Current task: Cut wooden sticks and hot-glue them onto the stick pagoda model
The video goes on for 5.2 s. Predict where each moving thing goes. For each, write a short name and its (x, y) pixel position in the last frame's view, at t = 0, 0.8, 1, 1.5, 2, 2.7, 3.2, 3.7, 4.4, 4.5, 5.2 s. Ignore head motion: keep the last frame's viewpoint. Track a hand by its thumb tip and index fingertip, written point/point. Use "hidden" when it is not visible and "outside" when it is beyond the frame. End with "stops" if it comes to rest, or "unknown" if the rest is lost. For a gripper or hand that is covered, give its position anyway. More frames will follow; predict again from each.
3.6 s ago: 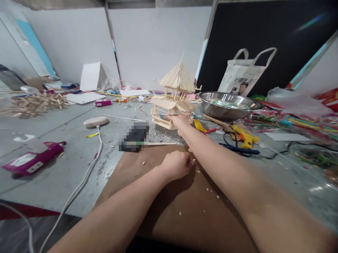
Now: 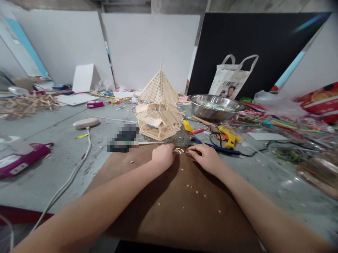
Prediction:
blue pipe cutter: (209, 145) (209, 145) (209, 145) (209, 145) (205, 150) (207, 146) (207, 146) (216, 131) (203, 127) (202, 128) (210, 133)
short wooden stick: hidden (166, 140) (163, 137) (164, 137) (166, 139) (169, 141) (169, 141) (169, 139) (168, 134) (170, 136) (173, 138)
left hand: (177, 152)/(172, 153) (169, 142)/(169, 145) (166, 139)/(166, 142) (165, 139)/(166, 141) (166, 140)/(166, 145) (170, 142)/(171, 145) (170, 143)/(171, 141) (169, 141)/(169, 144) (170, 136)/(172, 141) (172, 137)/(171, 144) (182, 143)/(180, 151)
right hand: (190, 151)/(186, 152) (169, 179)/(168, 163) (118, 230)/(129, 190) (168, 194)/(166, 169) (197, 180)/(193, 160) (220, 155)/(218, 156) (223, 154)/(217, 148) (223, 140)/(224, 133) (206, 135)/(206, 142) (204, 138)/(204, 144) (203, 150)/(192, 136)

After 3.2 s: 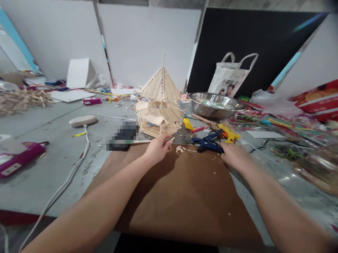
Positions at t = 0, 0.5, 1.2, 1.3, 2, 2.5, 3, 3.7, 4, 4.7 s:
blue pipe cutter: (208, 144) (218, 129) (207, 125) (205, 126) (214, 132) (211, 130) (188, 144) stops
short wooden stick: (171, 140) (171, 137) (171, 133) (173, 134) (176, 137) (178, 138) (180, 137) stops
left hand: (171, 141)/(173, 140) (171, 139)/(171, 142) (172, 134)/(175, 140) (175, 136)/(174, 142) (186, 142)/(183, 150) (177, 139)/(175, 148) (179, 142)/(179, 146) stops
right hand: (224, 152)/(218, 146) (225, 138)/(225, 131) (210, 134)/(209, 141) (208, 136)/(207, 142) (207, 148)/(195, 134) (206, 144)/(206, 139) (198, 157)/(195, 141) (197, 158)/(193, 144) stops

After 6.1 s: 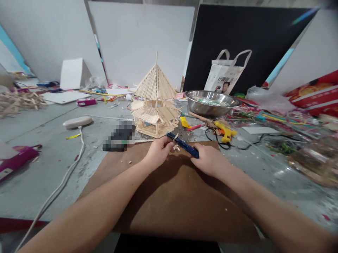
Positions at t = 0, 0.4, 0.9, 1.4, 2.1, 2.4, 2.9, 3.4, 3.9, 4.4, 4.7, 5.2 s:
left hand: (175, 143)/(174, 146) (174, 143)/(174, 150) (175, 142)/(175, 149) (176, 143)/(176, 148) (176, 143)/(178, 144) (174, 142)/(178, 142) (175, 142)/(177, 145) (176, 142)/(176, 147) (174, 142)/(175, 146) (173, 141)/(177, 140) (173, 141)/(175, 145) (177, 143)/(177, 149)
right hand: (193, 157)/(193, 153) (194, 161)/(194, 158) (194, 162)/(190, 151) (199, 162)/(188, 142) (200, 163)/(189, 140) (200, 162)/(188, 140) (200, 162)/(189, 140) (199, 162)/(189, 140) (198, 161)/(187, 138) (199, 161)/(184, 137) (198, 161)/(185, 137) (199, 161)/(187, 138)

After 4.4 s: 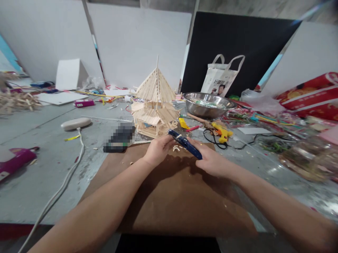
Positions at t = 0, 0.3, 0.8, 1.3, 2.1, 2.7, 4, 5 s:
blue pipe cutter: (186, 143) (186, 144) (187, 145) (187, 146) (187, 146) (189, 147) (190, 164) (191, 165)
short wooden stick: (178, 137) (178, 137) (179, 140) (179, 140) (180, 140) (179, 140) (175, 156) (175, 156)
left hand: (174, 141)/(177, 141) (174, 142)/(176, 146) (178, 143)/(178, 149) (179, 144)/(177, 151) (178, 144)/(176, 151) (179, 143)/(177, 150) (172, 161)/(174, 164) (172, 161)/(174, 165)
right hand: (200, 160)/(184, 138) (198, 161)/(185, 138) (199, 161)/(187, 139) (199, 161)/(190, 142) (199, 161)/(191, 145) (200, 163)/(187, 147) (195, 177)/(199, 182) (195, 178)/(199, 182)

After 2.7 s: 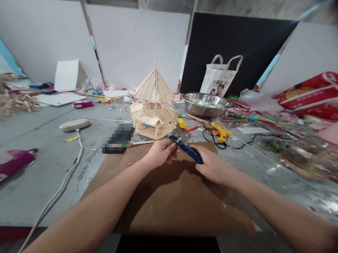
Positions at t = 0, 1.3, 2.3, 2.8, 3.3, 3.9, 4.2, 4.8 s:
blue pipe cutter: (186, 148) (189, 166) (190, 166) (191, 166) (202, 149) (201, 144) (207, 143) (207, 143)
short wooden stick: (178, 141) (174, 156) (174, 157) (174, 157) (169, 149) hidden hidden hidden
left hand: (178, 144)/(176, 151) (171, 161)/(173, 165) (171, 162)/(173, 166) (171, 162)/(173, 165) (172, 152)/(168, 157) (166, 148)/(161, 150) stops
right hand: (199, 163)/(186, 147) (194, 177)/(198, 182) (194, 178)/(198, 183) (194, 177)/(196, 181) (197, 155)/(206, 156) (195, 147)/(202, 138) (180, 138)/(179, 137) (173, 136)/(173, 132)

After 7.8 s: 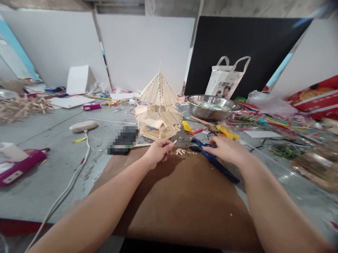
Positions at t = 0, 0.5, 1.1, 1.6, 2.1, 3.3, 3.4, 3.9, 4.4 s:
blue pipe cutter: (207, 150) (207, 147) (207, 123) (205, 128) (206, 130) (184, 144) stops
short wooden stick: (174, 143) (173, 141) (176, 140) (182, 144) (175, 138) stops
left hand: (174, 144)/(173, 148) (173, 142)/(174, 145) (176, 142)/(177, 144) (182, 147)/(181, 150) (175, 139)/(176, 143) (175, 139)/(174, 147) stops
right hand: (203, 148)/(208, 146) (210, 155)/(214, 157) (215, 139)/(212, 139) (202, 142)/(193, 136) (200, 146)/(200, 130) (191, 158)/(185, 140) (191, 157)/(185, 140) (191, 158)/(184, 141) (190, 159)/(184, 144)

